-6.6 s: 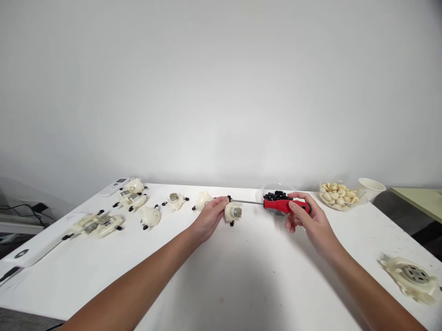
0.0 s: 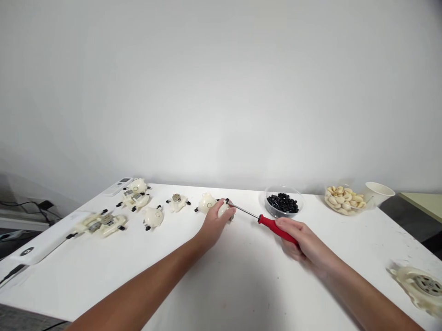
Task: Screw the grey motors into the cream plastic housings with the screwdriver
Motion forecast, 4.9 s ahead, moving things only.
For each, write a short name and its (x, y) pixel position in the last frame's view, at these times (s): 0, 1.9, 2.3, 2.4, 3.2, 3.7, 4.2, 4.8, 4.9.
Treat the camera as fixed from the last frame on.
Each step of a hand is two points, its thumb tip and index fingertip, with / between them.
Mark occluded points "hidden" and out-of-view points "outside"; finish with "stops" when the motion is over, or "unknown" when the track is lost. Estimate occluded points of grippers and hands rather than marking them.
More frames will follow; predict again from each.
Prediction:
red-handled screwdriver: (265, 222) hidden (249, 202) (265, 206) (260, 219) (257, 209) stops
cream plastic housing with grey motor: (225, 211) (229, 210) (229, 211) (233, 216) (239, 225) (224, 208) stops
left hand: (234, 208)/(232, 205) (234, 202)/(235, 207) (240, 216)/(236, 206) (243, 221)/(238, 206) (248, 232)/(247, 220) (227, 197)/(231, 198) (229, 199)/(231, 198) stops

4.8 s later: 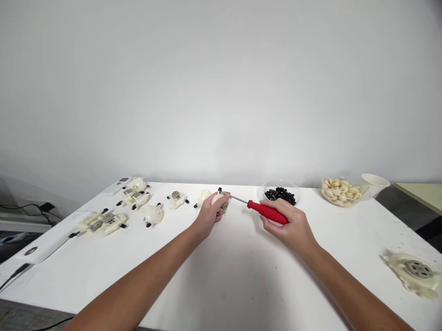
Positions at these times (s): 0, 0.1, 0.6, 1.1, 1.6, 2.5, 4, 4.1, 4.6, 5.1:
red-handled screwdriver: (255, 206) (255, 206) (255, 206) (255, 206) (255, 206) (255, 211) (252, 212) (251, 212) (252, 210) (249, 214)
left hand: (229, 197)/(230, 196) (229, 196)/(230, 196) (227, 194)/(229, 196) (229, 196)/(228, 197) (229, 196)/(230, 197) (229, 201)/(227, 203) stops
right hand: (266, 217)/(261, 205) (266, 217)/(261, 205) (267, 216)/(261, 205) (268, 216)/(260, 205) (268, 216)/(261, 205) (262, 217)/(262, 217) (260, 212)/(266, 225) (261, 211)/(263, 225) (262, 219)/(265, 217) (256, 218)/(265, 228)

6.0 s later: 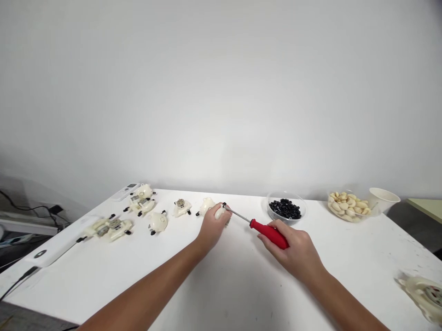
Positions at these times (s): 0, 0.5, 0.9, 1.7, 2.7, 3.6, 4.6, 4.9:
red-handled screwdriver: (256, 225) (255, 223) (259, 217) (264, 224) (265, 221) (275, 217) (268, 221) (268, 241)
cream plastic housing with grey motor: (222, 213) (221, 211) (227, 210) (245, 235) (246, 234) (253, 230) (259, 238) (263, 252)
left hand: (229, 213)/(230, 216) (231, 208)/(230, 208) (231, 216)/(231, 202) (248, 245)/(251, 229) (254, 246)/(254, 230) (242, 224)/(238, 230) (247, 241)/(261, 224) (259, 260)/(273, 235)
right hand: (262, 237)/(268, 235) (262, 224)/(267, 238) (270, 230)/(272, 235) (257, 234)/(258, 232) (258, 229)/(259, 237) (266, 220)/(266, 229) (263, 226)/(266, 237) (258, 236)/(261, 246)

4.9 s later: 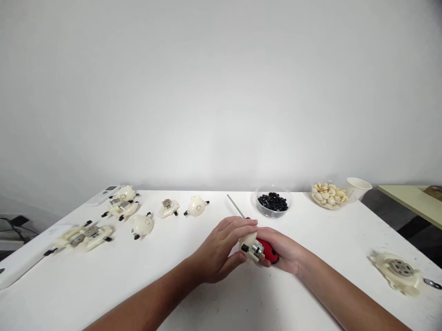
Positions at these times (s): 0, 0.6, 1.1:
red-handled screwdriver: (257, 235) (253, 215) (251, 215)
cream plastic housing with grey motor: (251, 246) (216, 210) hidden
left hand: (247, 255)/(261, 230) (214, 197)/(224, 200) unknown
right hand: (247, 231)/(250, 241) (256, 228)/(255, 222) (260, 226)/(255, 216)

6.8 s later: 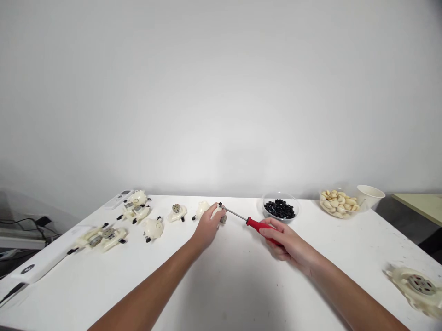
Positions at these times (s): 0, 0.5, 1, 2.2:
red-handled screwdriver: (253, 223) (258, 226) (256, 229) (263, 227)
cream plastic housing with grey motor: hidden hidden (221, 215) (240, 235)
right hand: (261, 230)/(265, 233) (260, 227)/(268, 237) (264, 225)/(261, 240) (254, 234)/(254, 234)

